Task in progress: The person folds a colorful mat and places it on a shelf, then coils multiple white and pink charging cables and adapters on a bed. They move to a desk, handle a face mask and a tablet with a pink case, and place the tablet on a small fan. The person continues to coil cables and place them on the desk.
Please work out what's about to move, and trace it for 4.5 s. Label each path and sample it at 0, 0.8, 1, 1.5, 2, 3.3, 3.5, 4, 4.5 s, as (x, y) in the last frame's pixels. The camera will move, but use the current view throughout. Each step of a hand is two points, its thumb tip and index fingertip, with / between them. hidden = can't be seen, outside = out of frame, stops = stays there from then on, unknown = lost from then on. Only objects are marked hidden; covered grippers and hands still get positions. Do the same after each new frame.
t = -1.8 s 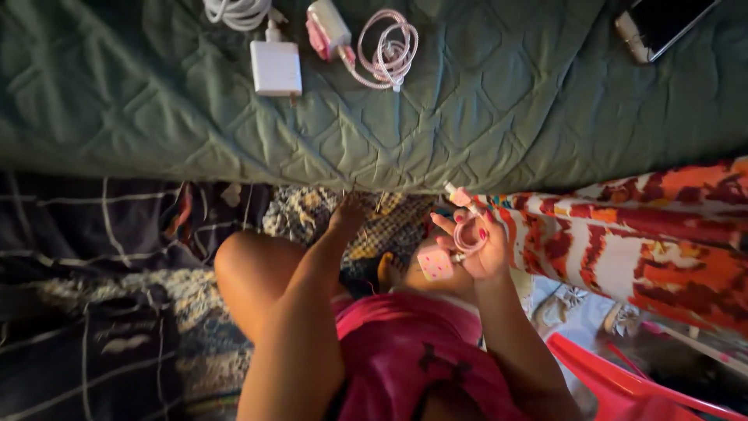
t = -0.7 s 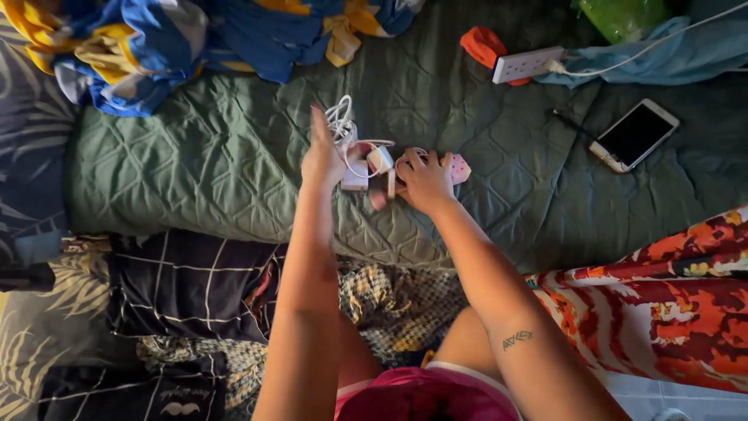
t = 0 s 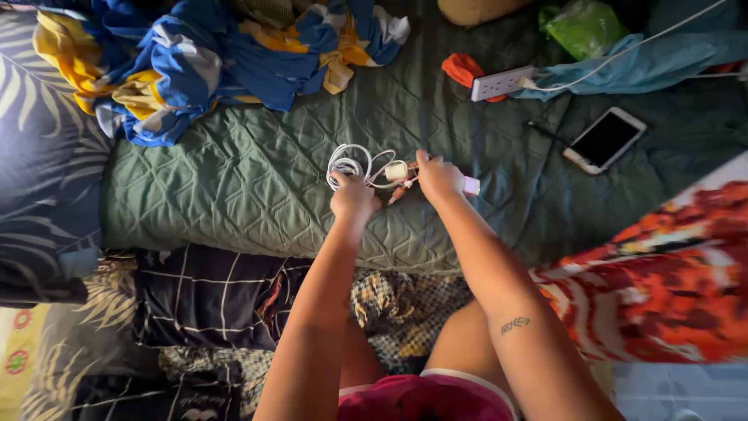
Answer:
pink dotted charger with coiled cable: (465, 185) outside outside outside outside outside outside outside outside
pink and white charger with pink cable: (400, 174) outside outside outside outside outside outside outside outside
white charger with coiled white cable: (349, 168) outside outside outside outside outside outside outside outside
left hand: (372, 196)/(352, 181) outside outside outside outside outside outside outside outside
right hand: (424, 170)/(425, 159) outside outside outside outside outside outside outside outside

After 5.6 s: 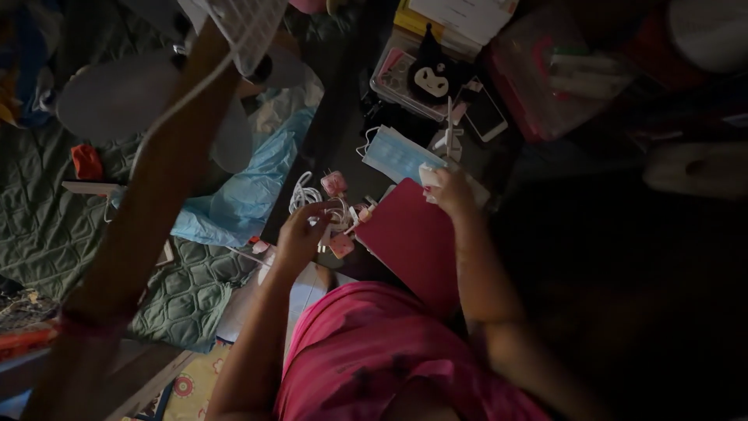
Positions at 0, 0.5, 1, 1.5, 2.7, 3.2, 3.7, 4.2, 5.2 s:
crumpled white tissue: (430, 178) (470, 180) (394, 200) (378, 178) (411, 121) (401, 132) (396, 129) (409, 131) (406, 130)
stack of blue face masks: (397, 154) (397, 154) (397, 154) (409, 165) (555, 53) (604, 74) (603, 64) (607, 52) (608, 9)
left hand: (326, 220)/(326, 207) (364, 201)/(369, 188) (401, 196)/(399, 188) (376, 169)/(383, 169) (398, 111)/(421, 115) (392, 122)/(414, 122) (391, 118)/(406, 115) (404, 124)/(414, 128) (398, 123)/(412, 124)
right hand: (429, 188)/(432, 173) (462, 189)/(475, 175) (408, 218)/(415, 179) (442, 178)/(449, 172) (559, 99)/(566, 87) (603, 96)/(606, 88) (596, 94)/(601, 88) (599, 77)/(603, 70) (594, 47)/(617, 42)

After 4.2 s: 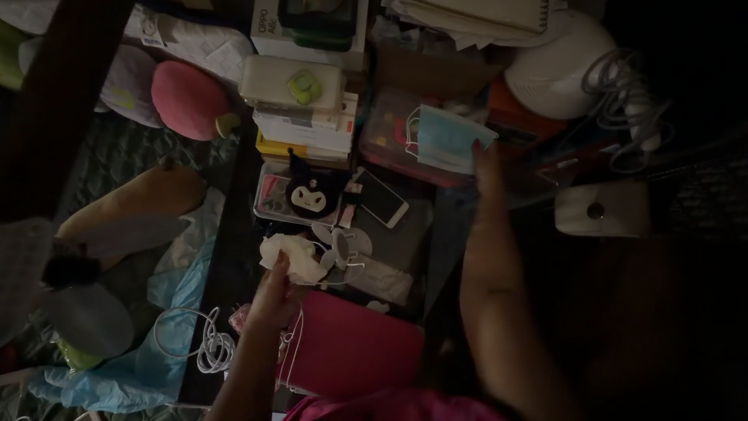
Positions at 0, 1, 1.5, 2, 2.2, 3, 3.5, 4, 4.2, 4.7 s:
crumpled white tissue: (292, 257) (286, 260) (223, 302) (241, 315) (239, 318) (252, 287) (260, 285) (272, 280) (265, 278) (273, 271)
stack of blue face masks: (452, 140) (424, 119) (415, 144) stops
gray rectangular case: (380, 281) (380, 281) (380, 281) (369, 266) (375, 254) (426, 183) (407, 107) stops
small white plastic piece: (378, 306) (378, 306) (378, 306) (378, 306) (378, 306) (378, 306) (378, 306) (384, 268) (443, 199) (463, 150)
left hand: (281, 255)/(299, 251) (273, 258)/(293, 250) (203, 305)/(232, 287) (222, 316)/(251, 300) (221, 317)/(250, 298) (234, 286)/(265, 271) (245, 286)/(270, 272) (258, 282)/(282, 268) (251, 276)/(278, 264) (259, 273)/(284, 267)
right hand: (477, 140)/(482, 130) (460, 118)/(481, 107) (391, 269)/(387, 262) (389, 285)/(379, 265) (384, 286)/(382, 259) (449, 222)/(452, 195) (419, 181)/(410, 161) (384, 279)/(389, 257) (441, 214)/(448, 207) (453, 151)/(469, 148)

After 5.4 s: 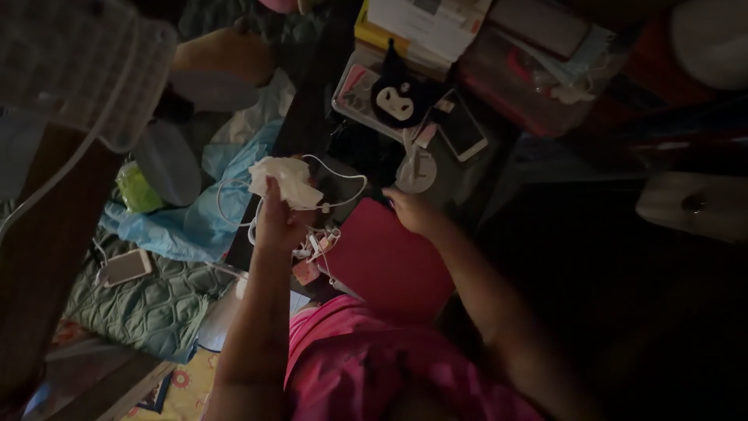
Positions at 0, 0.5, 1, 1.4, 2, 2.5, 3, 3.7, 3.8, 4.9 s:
crumpled white tissue: (285, 182) (273, 195) (270, 195) (277, 198) (294, 191) (306, 187) (296, 193) (270, 217) (269, 223) (236, 210)
black cloth: (365, 150) (364, 145) (360, 196) (473, 232) (440, 192) (449, 179) (466, 119) (465, 141) stops
white smartphone: (463, 129) (463, 129) (463, 129) (463, 129) (463, 129) (468, 124) (472, 125) (478, 126) stops
small white stand with round base: (415, 167) (415, 167) (415, 167) (415, 167) (415, 167) (413, 164) (417, 149) stops
tablet in pink case: (388, 260) (388, 260) (388, 260) (388, 260) (388, 260) (388, 260) (388, 260) (389, 262) (390, 261) (447, 263)
left hand: (268, 177)/(298, 165) (254, 193)/(283, 178) (250, 191)/(282, 173) (256, 193)/(288, 176) (277, 184)/(306, 171) (290, 181)/(316, 171) (277, 188)/(307, 178) (249, 213)/(278, 194) (250, 219)/(281, 200) (219, 208)/(250, 198)
right hand: (392, 202)/(384, 191) (372, 170)/(370, 145) (394, 211)/(390, 192) (500, 226)/(503, 212) (459, 175)/(458, 170) (474, 155)/(475, 154) (497, 105)/(494, 92) (434, 276)/(441, 251) (436, 273)/(442, 248) (484, 281)/(482, 268)

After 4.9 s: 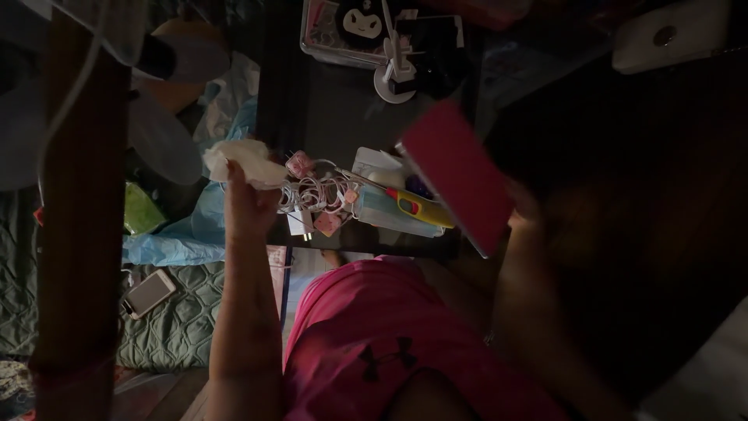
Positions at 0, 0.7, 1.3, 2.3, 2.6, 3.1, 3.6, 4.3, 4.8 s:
crumpled white tissue: (245, 163) (268, 170) (223, 205) (339, 221) (353, 241) (350, 238) (360, 232) (385, 199) (392, 171)
tablet in pink case: (457, 175) (317, 158) (293, 143) (298, 133) stops
yellow and red utility lighter: (417, 207) (417, 207) (417, 207) (424, 204) (430, 194) (420, 190) (448, 188) (464, 179) (471, 149)
blue face mask: (392, 214) (392, 214) (392, 214) (392, 214) (392, 214) (391, 212) (402, 201) (437, 152) (443, 120)
white bottle with purple cap: (403, 181) (403, 181) (403, 181) (403, 181) (403, 181) (407, 181) (410, 180) (426, 144) (440, 114)
left hand: (230, 162)/(255, 150) (287, 168)/(277, 163) (220, 197)/(218, 193) (344, 234)/(345, 211) (354, 247)/(356, 216) (358, 237)/(348, 207) (368, 228)/(356, 200) (395, 189)/(386, 170) (402, 160)/(396, 142)
right hand: (497, 180)/(490, 172) (371, 195)/(360, 190) (322, 179)/(322, 171) (446, 225)/(439, 185) (437, 218)/(440, 190) (426, 215)/(440, 183) (428, 208)/(439, 200) (450, 192)/(461, 183) (456, 165)/(467, 153)

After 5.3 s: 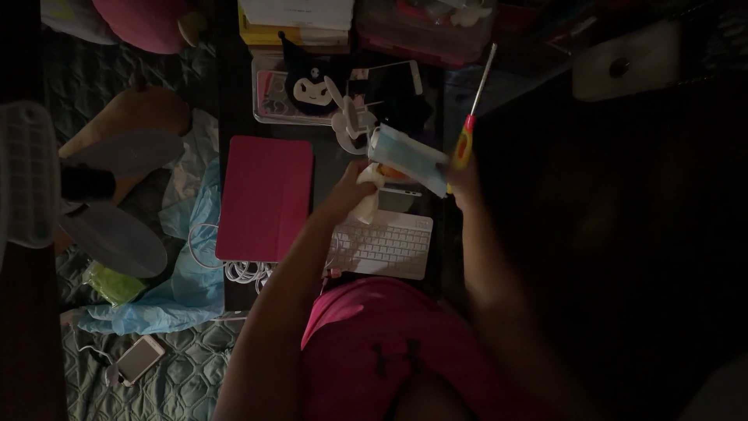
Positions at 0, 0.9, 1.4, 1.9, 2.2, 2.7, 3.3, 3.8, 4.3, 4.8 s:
crumpled white tissue: (369, 192) (343, 228) (344, 230) (301, 258) (296, 272) (338, 305) (388, 288) (330, 248) (360, 224) (365, 295)
yellow and red utility lighter: (464, 143) (441, 176) (392, 195) (406, 191) (406, 191) (406, 191) (406, 191) (406, 191) (403, 190) (423, 271)
blue face mask: (409, 159) (390, 197) (376, 190) (383, 200) (383, 200) (383, 200) (383, 200) (383, 200) (388, 202) (405, 279)
white bottle with purple cap: (401, 174) (400, 172) (398, 173) (394, 180) (394, 180) (394, 180) (394, 180) (394, 180) (395, 171) (433, 264)
small white keyboard: (382, 243) (382, 243) (382, 243) (367, 251) (372, 240) (376, 238) (381, 231) (384, 233) (386, 254) (386, 254)
left hand: (374, 189)/(370, 164) (350, 219)/(337, 189) (347, 229)/(352, 201) (302, 247)/(297, 222) (296, 266)/(289, 239) (343, 301)/(342, 277) (393, 294)/(395, 273) (335, 245)/(327, 221) (366, 215)/(358, 193) (375, 290)/(370, 255)
right hand: (438, 167)/(457, 145) (428, 196)/(439, 185) (397, 214)/(403, 186) (394, 226)/(395, 214) (397, 225)/(405, 221) (400, 219)/(402, 207) (404, 230)/(404, 224) (459, 195)/(461, 196) (420, 180)/(424, 176) (437, 261)/(434, 253)

